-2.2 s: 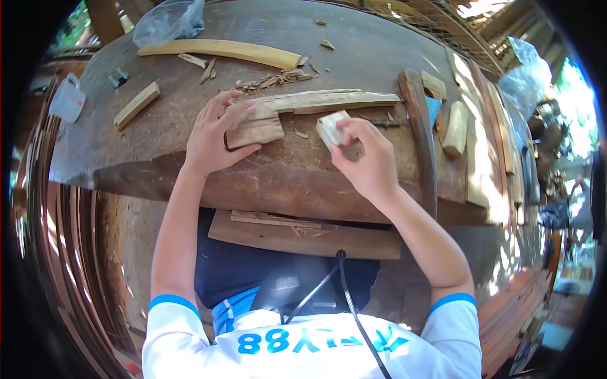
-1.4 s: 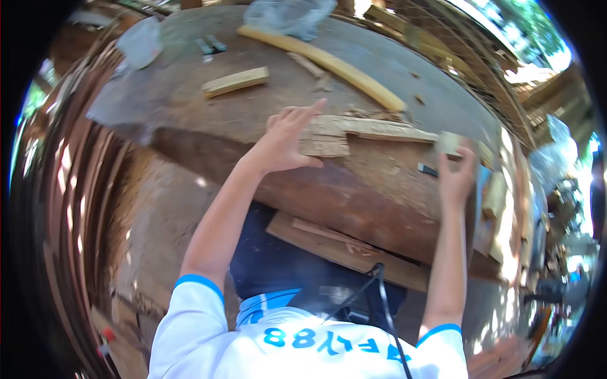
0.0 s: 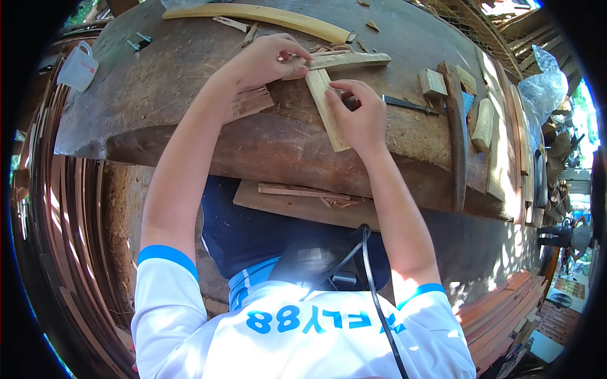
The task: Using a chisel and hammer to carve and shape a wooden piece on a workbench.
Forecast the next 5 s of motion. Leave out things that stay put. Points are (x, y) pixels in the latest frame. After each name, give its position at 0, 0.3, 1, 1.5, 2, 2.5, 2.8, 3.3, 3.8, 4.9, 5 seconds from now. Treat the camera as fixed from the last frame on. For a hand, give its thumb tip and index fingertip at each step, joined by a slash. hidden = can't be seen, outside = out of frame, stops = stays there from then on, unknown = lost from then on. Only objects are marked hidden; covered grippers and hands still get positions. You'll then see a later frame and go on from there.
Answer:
L-shaped carved wooden piece: (308, 64) (307, 66) (290, 72) (290, 75) (306, 85) stops
short straight yellow wooden bar: (327, 109) (333, 108) (337, 93) (347, 83) (357, 85) stops
left hand: (307, 72)/(311, 60) (311, 78)/(310, 67) (312, 70)/(303, 59) (316, 69)/(307, 58) (333, 68)/(327, 62) (335, 70)/(325, 64) (331, 67)/(322, 62) stops
right hand: (326, 96)/(333, 86) (333, 129)/(343, 108) (337, 112)/(342, 96) (357, 102)/(360, 91) (364, 101)/(368, 84) (360, 98)/(368, 73) (328, 176)/(332, 160) (302, 173)/(324, 165) (304, 173)/(321, 168) (307, 175)/(316, 173) (307, 174)/(316, 173)

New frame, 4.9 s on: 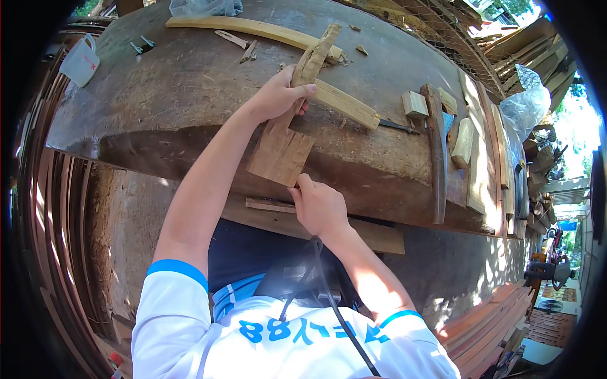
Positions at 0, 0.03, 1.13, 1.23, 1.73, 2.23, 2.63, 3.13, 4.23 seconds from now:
L-shaped carved wooden piece: (292, 104) (293, 104) (286, 31) (284, 18) (261, 16) (266, 19) (280, 18) (291, 18) (301, 21)
short straight yellow wooden bar: (346, 104) (346, 105) (302, 74) (291, 56) (285, 52) (287, 56) (292, 60) (292, 62) (312, 57)
left hand: (318, 87)/(309, 82) (317, 87)/(309, 82) (290, 48)/(292, 34) (283, 34)/(286, 17) (262, 30)/(268, 11) (266, 35)/(280, 11) (278, 31)/(291, 2) (275, 33)/(303, 3) (280, 24)/(309, 6)
right hand: (293, 190)/(302, 189) (293, 190)/(301, 188) (407, 130)/(405, 130) (406, 129)/(404, 130) (393, 132)/(392, 131) (391, 132)/(390, 132) (390, 132)/(390, 131) (390, 133)/(390, 132) (389, 132)/(395, 116)

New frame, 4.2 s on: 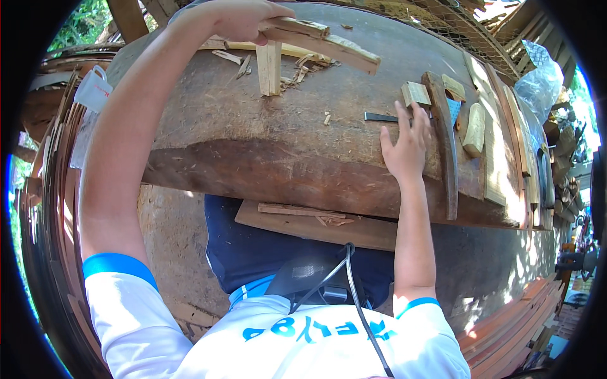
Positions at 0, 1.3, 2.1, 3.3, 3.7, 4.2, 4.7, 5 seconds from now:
L-shaped carved wooden piece: (280, 30) (203, 58) (243, 94) (160, 68) (237, 97) (277, 156) (253, 166) (256, 178)
short straight yellow wooden bar: (269, 67) (256, 75) (278, 144) stops
left hand: (258, 38)/(286, 14) (263, 43)/(261, 21) (274, 80)/(266, 65) (156, 79)/(167, 47) (197, 63)/(207, 39) (290, 88)/(300, 96) (260, 112)/(284, 152) (267, 139)/(280, 179)
right hand: (391, 126)/(395, 108) (389, 127)/(389, 121) (387, 127)/(387, 122) (388, 128)/(389, 123) (391, 128)/(391, 123) (392, 126)/(393, 122) stops

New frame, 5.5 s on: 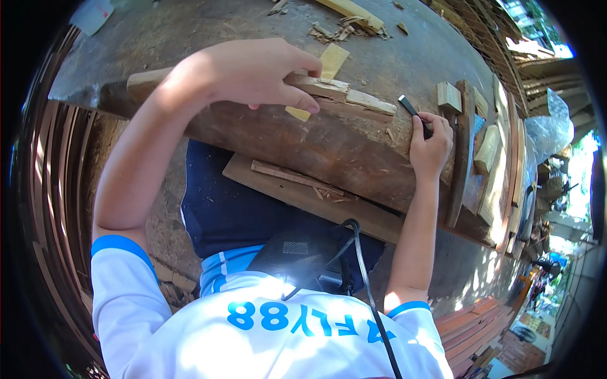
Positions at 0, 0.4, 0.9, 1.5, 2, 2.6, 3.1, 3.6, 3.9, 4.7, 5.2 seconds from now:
L-shaped carved wooden piece: (299, 85) (287, 60) (351, 80) (360, 90) (361, 89) (363, 88) (362, 91) (367, 90) (367, 88) (374, 109) (381, 116)
dark metal chisel: (416, 116) (420, 122) (416, 151) (419, 153) (414, 151) (415, 149) (415, 152) (416, 151) (416, 148) (436, 151) (470, 153)
left hand: (313, 108)/(306, 81) (347, 106)/(347, 86) (350, 95)/(352, 81) (352, 90)/(360, 85) (354, 93)/(357, 82) (357, 97)/(354, 81) (354, 95)/(352, 81) (358, 99)/(355, 79) (353, 95)/(354, 79) (371, 118)/(366, 93) (377, 127)/(407, 107)
right hand: (418, 119)/(421, 115) (418, 125)/(423, 116) (411, 155)/(417, 132) (413, 154)/(409, 133) (413, 155)/(407, 134) (416, 152)/(408, 129) (420, 159)/(413, 138) (420, 157)/(414, 137) (419, 154)/(413, 134) (441, 166)/(442, 144) (484, 161)/(491, 147)

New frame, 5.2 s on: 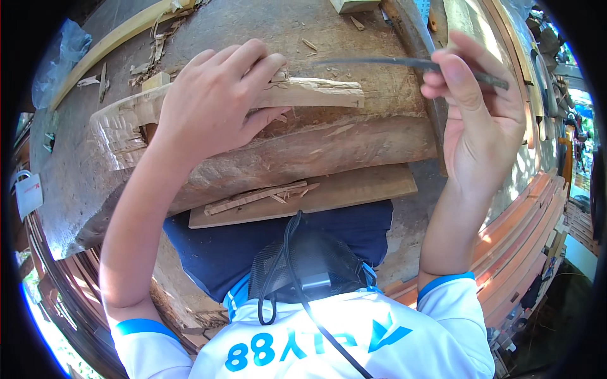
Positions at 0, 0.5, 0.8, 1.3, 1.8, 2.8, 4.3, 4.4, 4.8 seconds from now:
L-shaped carved wooden piece: (261, 95) (238, 111) (239, 124) (234, 108) (231, 99) (219, 57) hidden hidden hidden
dark metal chisel: (417, 64) (395, 102) (382, 120) (394, 135) (399, 134) (452, 79) hidden hidden hidden
left hand: (269, 108)/(285, 56) (291, 116)/(276, 75) (300, 134)/(277, 95) (288, 125)/(273, 93) (283, 124)/(277, 87) (275, 87)/(238, 56) (335, 46)/(324, 54) (332, 44)/(321, 52) (327, 39)/(321, 44)
right hand: (450, 69)/(453, 34) (423, 94)/(419, 76) (409, 115)/(392, 103) (395, 119)/(387, 119) (417, 117)/(395, 126) (456, 31)/(417, 50) outside/(399, 1) outside/(409, 3) outside/(427, 1)

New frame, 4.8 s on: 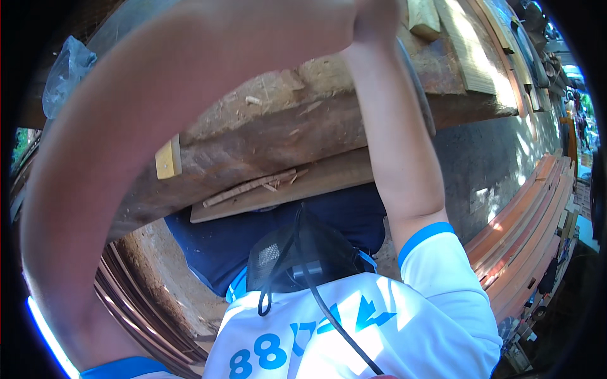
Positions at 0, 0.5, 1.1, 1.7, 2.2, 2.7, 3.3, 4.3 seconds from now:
L-shaped carved wooden piece: hidden (135, 4) (230, 118) (216, 96) (165, 69) (229, 147) (205, 122) (241, 126)
dark metal chisel: hidden (329, 41) (315, 64) (340, 39) (328, 49) (406, 98) (401, 109) (369, 68)
left hand: (273, 27)/(268, 32) (260, 54)/(253, 47) (270, 111)/(241, 99) (268, 82)/(229, 79) (256, 47)/(214, 35) (334, 113)/(291, 101) (276, 97)/(239, 88) (283, 119)/(265, 94)
right hand: outside outside (395, 25)/(371, 45) (417, 21)/(388, 31) (401, 17)/(372, 41) (476, 74)/(457, 103) (469, 81)/(448, 112) (444, 41)/(416, 60)

